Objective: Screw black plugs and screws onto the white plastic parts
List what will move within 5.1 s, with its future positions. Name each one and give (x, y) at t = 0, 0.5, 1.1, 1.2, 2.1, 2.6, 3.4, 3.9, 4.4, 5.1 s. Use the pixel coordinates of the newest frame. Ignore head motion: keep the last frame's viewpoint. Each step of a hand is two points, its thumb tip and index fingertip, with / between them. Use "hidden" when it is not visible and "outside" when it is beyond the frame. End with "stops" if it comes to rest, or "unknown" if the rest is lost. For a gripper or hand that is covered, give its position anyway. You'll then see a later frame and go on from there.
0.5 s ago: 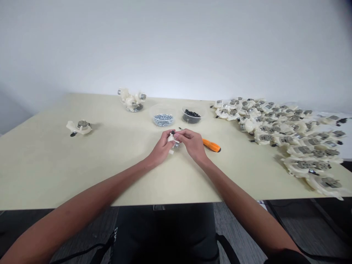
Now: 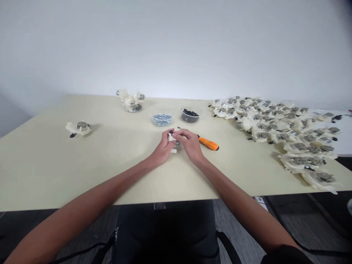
orange-handled screwdriver: (200, 139) (200, 139) (200, 139) (200, 139) (200, 139) (200, 139) (200, 139) (213, 145) stops
left hand: (175, 140)/(174, 130) (179, 143)/(178, 132) (174, 134)/(173, 135) (174, 133)/(173, 135) (172, 133)/(171, 138) (173, 134)/(172, 139) (174, 139)/(172, 140) stops
right hand: (175, 134)/(173, 136) (175, 135)/(174, 136) (178, 138)/(177, 135) (178, 139)/(176, 136) (178, 140)/(173, 138) (177, 139)/(173, 138) (208, 146)/(207, 141) (225, 152)/(223, 144) stops

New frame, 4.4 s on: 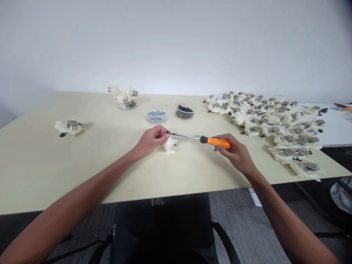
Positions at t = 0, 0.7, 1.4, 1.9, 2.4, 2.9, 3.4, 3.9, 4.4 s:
right hand: (216, 146)/(215, 139) (217, 147)/(215, 140) (220, 144)/(218, 131) (222, 139)/(223, 134) (224, 135)/(218, 142) (226, 137)/(223, 144) (224, 145)/(223, 149) (226, 145)/(225, 148) unknown

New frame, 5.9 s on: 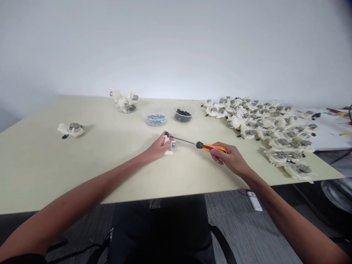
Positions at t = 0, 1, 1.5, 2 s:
right hand: (211, 149)/(210, 154) (218, 151)/(219, 144) (216, 149)/(216, 150) (215, 150)/(217, 149)

